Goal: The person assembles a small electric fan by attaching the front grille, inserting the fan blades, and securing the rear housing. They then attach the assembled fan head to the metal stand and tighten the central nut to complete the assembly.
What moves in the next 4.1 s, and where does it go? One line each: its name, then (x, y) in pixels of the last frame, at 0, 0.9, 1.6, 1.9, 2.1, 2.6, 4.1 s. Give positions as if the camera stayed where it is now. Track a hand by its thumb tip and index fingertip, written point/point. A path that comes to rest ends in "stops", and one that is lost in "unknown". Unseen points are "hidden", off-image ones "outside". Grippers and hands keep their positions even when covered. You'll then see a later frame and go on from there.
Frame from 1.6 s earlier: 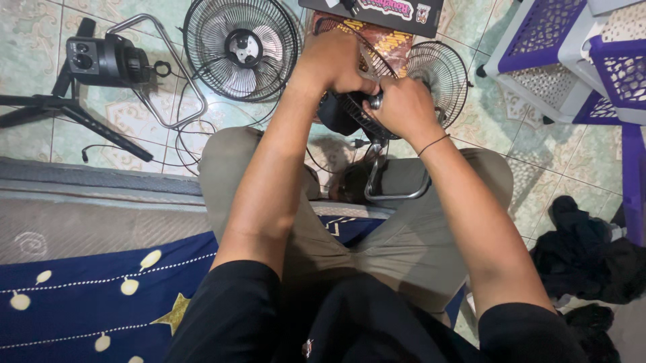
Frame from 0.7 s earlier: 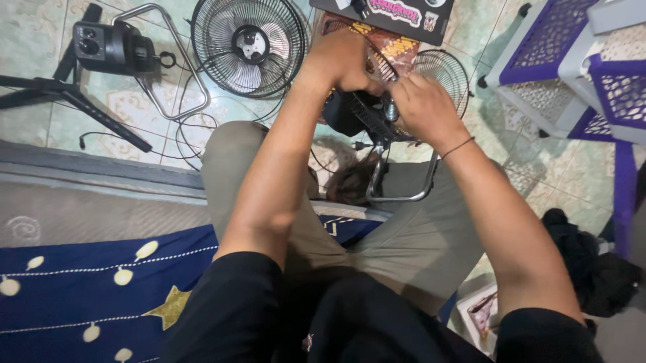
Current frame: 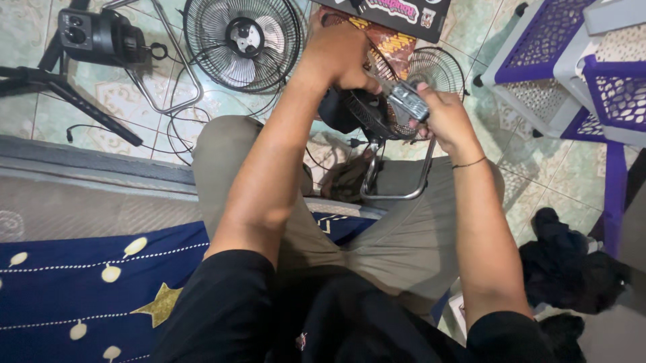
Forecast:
black fan body with rear grille and chrome stand: (365, 107) (361, 104) (365, 110) (368, 112) (374, 117) (386, 116) (360, 109)
grey three-blade fan propeller: (378, 79) (380, 82) (375, 76) (379, 76) (389, 82) (406, 98) (374, 77)
black and silver folding multi-tool: (408, 101) (391, 106) (388, 108) (411, 110) (424, 111) (439, 99) (405, 103)
left hand: (374, 93)/(355, 66) (369, 95)/(356, 72) (368, 101)/(361, 66) (379, 103)/(380, 65) (405, 100)/(412, 83) (423, 103)/(402, 85) (357, 85)/(362, 63)
right hand: (421, 87)/(410, 105) (391, 111)/(399, 102) (397, 111)/(399, 107) (426, 113)/(413, 110) (440, 113)/(423, 103) (427, 106)/(421, 99) (399, 115)/(408, 106)

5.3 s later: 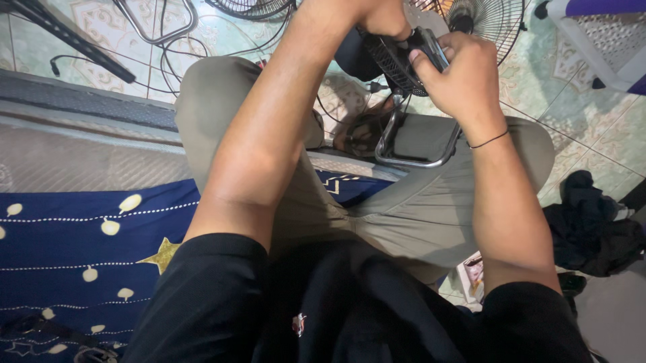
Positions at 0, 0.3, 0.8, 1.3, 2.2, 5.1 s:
black fan body with rear grille and chrome stand: (382, 58) (382, 56) (380, 55) (382, 53) (387, 46) hidden
grey three-blade fan propeller: (422, 20) (422, 17) (423, 15) (419, 11) (428, 7) hidden
black and silver folding multi-tool: (429, 50) (432, 48) (431, 46) (433, 38) (439, 34) (444, 23)
right hand: (418, 58)/(439, 48) (419, 56)/(439, 45) (418, 52)/(438, 44) (423, 58)/(446, 30) (423, 39)/(443, 34) (440, 35)/(454, 13)

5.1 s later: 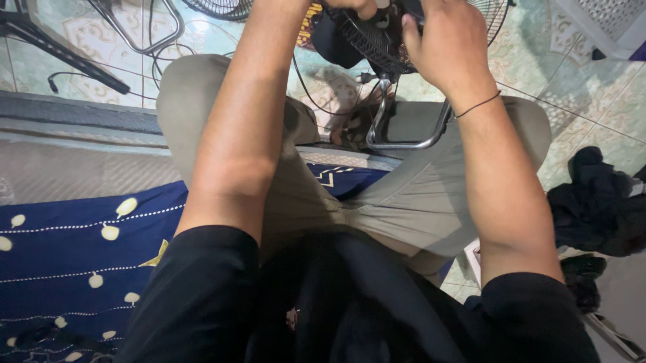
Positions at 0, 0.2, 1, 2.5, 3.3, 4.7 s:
black fan body with rear grille and chrome stand: hidden (367, 44) (376, 67) (375, 41) (374, 33) (396, 44)
grey three-blade fan propeller: hidden (378, 1) (398, 35) outside outside outside
black and silver folding multi-tool: (411, 12) (410, 12) (446, 7) outside outside (509, 45)
right hand: (409, 24)/(419, 0) (409, 30)/(423, 3) (429, 29)/(447, 21) outside (437, 2)/(453, 9) (471, 44)/(487, 40)

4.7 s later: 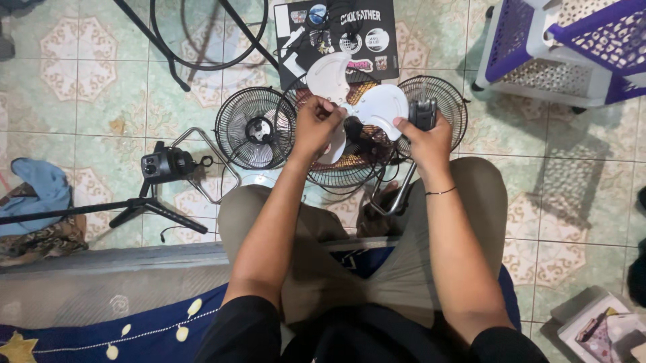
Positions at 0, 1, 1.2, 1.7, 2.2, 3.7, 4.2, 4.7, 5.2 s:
black fan body with rear grille and chrome stand: (355, 139) (337, 137) (327, 127) (323, 122) (322, 126) (348, 126) (346, 128) (346, 129) (342, 132)
grey three-blade fan propeller: (348, 109) (485, 78) (465, 94) (420, 95) (415, 99) stops
black and silver folding multi-tool: (423, 114) (542, 116) (501, 127) (452, 131) (460, 128) (366, 108) (363, 114) (361, 114) (351, 119)
left hand: (343, 110)/(331, 110) (360, 137)/(352, 120) (357, 143)/(355, 127) (391, 165)/(385, 143) (349, 137)/(351, 126) (348, 137)/(343, 104) (341, 142)/(344, 107) (341, 143)/(343, 108) (334, 141)/(340, 109)
right hand: (397, 122)/(407, 116) (515, 110)/(531, 105) (480, 123)/(491, 121) (433, 130)/(440, 130) (448, 128)/(456, 124) (356, 122)/(366, 102) (353, 128)/(362, 109) (351, 127)/(362, 110) (339, 129)/(356, 116)

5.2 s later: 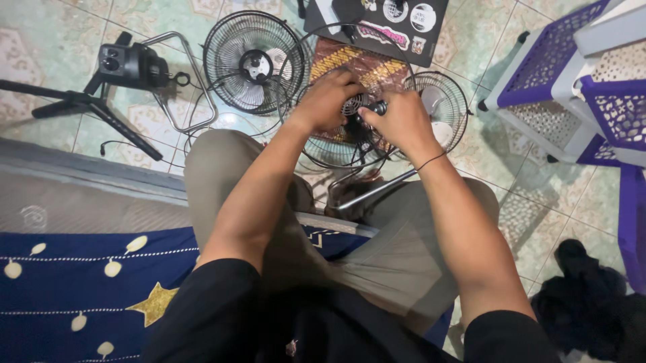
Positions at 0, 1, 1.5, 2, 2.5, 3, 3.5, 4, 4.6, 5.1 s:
black fan body with rear grille and chrome stand: (353, 114) (351, 109) (352, 107) (354, 103) (358, 104) (352, 97) stops
black and silver folding multi-tool: (376, 108) (378, 104) (377, 103) (378, 106) (392, 99) (388, 97) (381, 97) (383, 96) (382, 97) (368, 99)
left hand: (343, 121)/(364, 91) (347, 121)/(348, 72) (350, 119)/(351, 70) (354, 115)/(356, 72) (350, 114)/(359, 69) (338, 107)/(328, 67) (340, 109)/(335, 64) (341, 109)/(339, 65) stops
right hand: (361, 113)/(382, 106) (361, 113)/(373, 97) (360, 111)/(373, 95) (360, 115)/(376, 97) (374, 110)/(390, 95) (370, 108)/(385, 87) (361, 109)/(377, 86) (365, 105)/(380, 86) (363, 105)/(379, 86) (363, 115)/(364, 91)

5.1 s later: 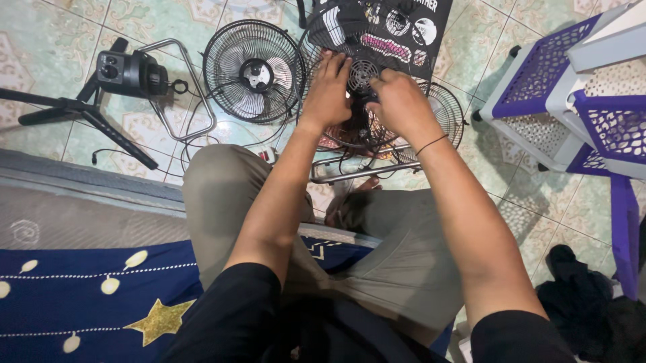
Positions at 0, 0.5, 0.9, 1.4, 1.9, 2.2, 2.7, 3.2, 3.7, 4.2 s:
black and silver folding multi-tool: (376, 93) (372, 92) (372, 93) (375, 97) (377, 86) (383, 85) (386, 77) (377, 88) (379, 85) (374, 90)
left hand: (346, 102)/(347, 58) (353, 106)/(371, 70) (353, 102)/(370, 78) (346, 80)/(349, 51) (367, 103)/(374, 76) (381, 109)/(381, 75) (376, 104)/(372, 88) (379, 105)/(379, 72) (375, 105)/(377, 85) (368, 109)/(375, 87)
right hand: (370, 109)/(371, 85) (366, 110)/(369, 73) (378, 101)/(369, 76) (372, 103)/(364, 87) (381, 103)/(371, 56) (380, 90)/(389, 64) (370, 90)/(395, 81) (380, 104)/(390, 66) (368, 98)/(389, 76) (386, 104)/(371, 67)

